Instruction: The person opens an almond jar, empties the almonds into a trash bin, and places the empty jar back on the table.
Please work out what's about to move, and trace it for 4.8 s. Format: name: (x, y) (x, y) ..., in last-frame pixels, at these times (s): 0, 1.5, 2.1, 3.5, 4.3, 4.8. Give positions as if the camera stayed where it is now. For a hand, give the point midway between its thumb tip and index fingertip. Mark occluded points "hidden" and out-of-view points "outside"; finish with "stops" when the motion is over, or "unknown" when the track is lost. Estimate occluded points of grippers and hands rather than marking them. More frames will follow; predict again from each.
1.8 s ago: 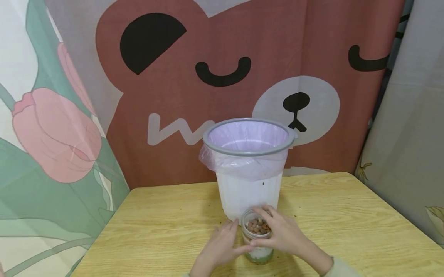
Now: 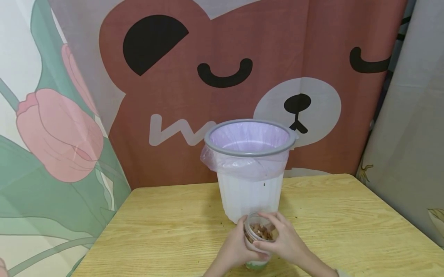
clear almond jar: (259, 242) (261, 249) (263, 251) (261, 253) stops
clear round jar lid: (261, 228) (267, 238) (269, 239) (268, 244) (272, 244) (272, 245)
left hand: (261, 234) (271, 247) (275, 247) (274, 252) stops
right hand: (257, 230) (260, 232) (258, 236) (256, 244) (266, 239) (265, 242)

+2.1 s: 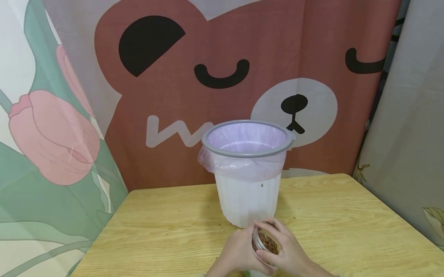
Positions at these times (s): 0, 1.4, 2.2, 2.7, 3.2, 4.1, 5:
right hand: (256, 237) (254, 245) (264, 240) (263, 243) (262, 243) (267, 250) (258, 246)

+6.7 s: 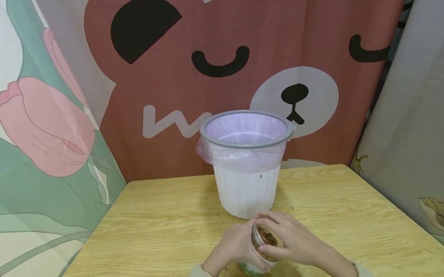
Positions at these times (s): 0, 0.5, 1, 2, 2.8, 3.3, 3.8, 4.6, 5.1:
right hand: (257, 236) (257, 240) (263, 228) (262, 232) (263, 236) (268, 239) (258, 230) (258, 235) (259, 235)

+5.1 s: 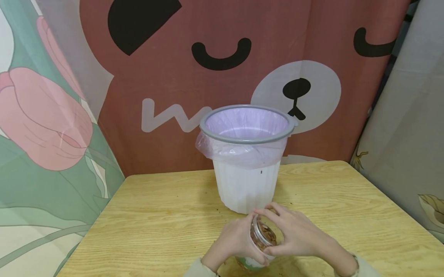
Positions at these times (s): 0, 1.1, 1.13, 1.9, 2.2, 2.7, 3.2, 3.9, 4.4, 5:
clear round jar lid: (268, 232) (275, 230) (275, 230) (282, 230) (282, 230) (289, 231) (292, 234) (295, 236) stops
right hand: (259, 231) (268, 231) (268, 231) (278, 231) (282, 230) (289, 234) (292, 237) (294, 241) (297, 244) (303, 249)

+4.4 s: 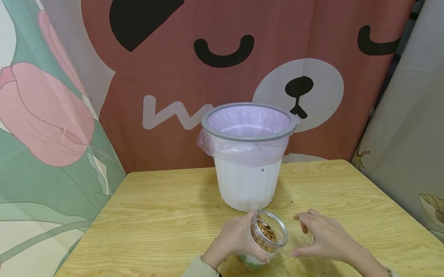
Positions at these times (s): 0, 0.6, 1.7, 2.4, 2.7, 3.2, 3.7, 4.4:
clear round jar lid: (297, 235) (298, 235) (300, 241) (299, 244) stops
right hand: (297, 242) (304, 247) (311, 256) (312, 259) (313, 260) (314, 261) (314, 262) (306, 244)

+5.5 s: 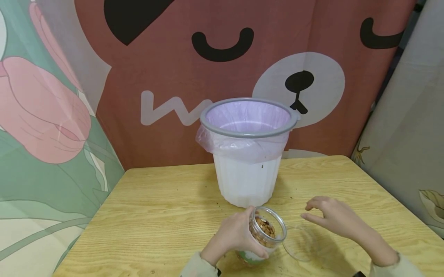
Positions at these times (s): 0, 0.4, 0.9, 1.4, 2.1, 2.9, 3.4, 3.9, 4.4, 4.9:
right hand: (305, 215) (306, 212) (307, 201) (305, 193) (308, 178) (304, 160) (304, 144) (300, 132) (297, 126) (293, 124)

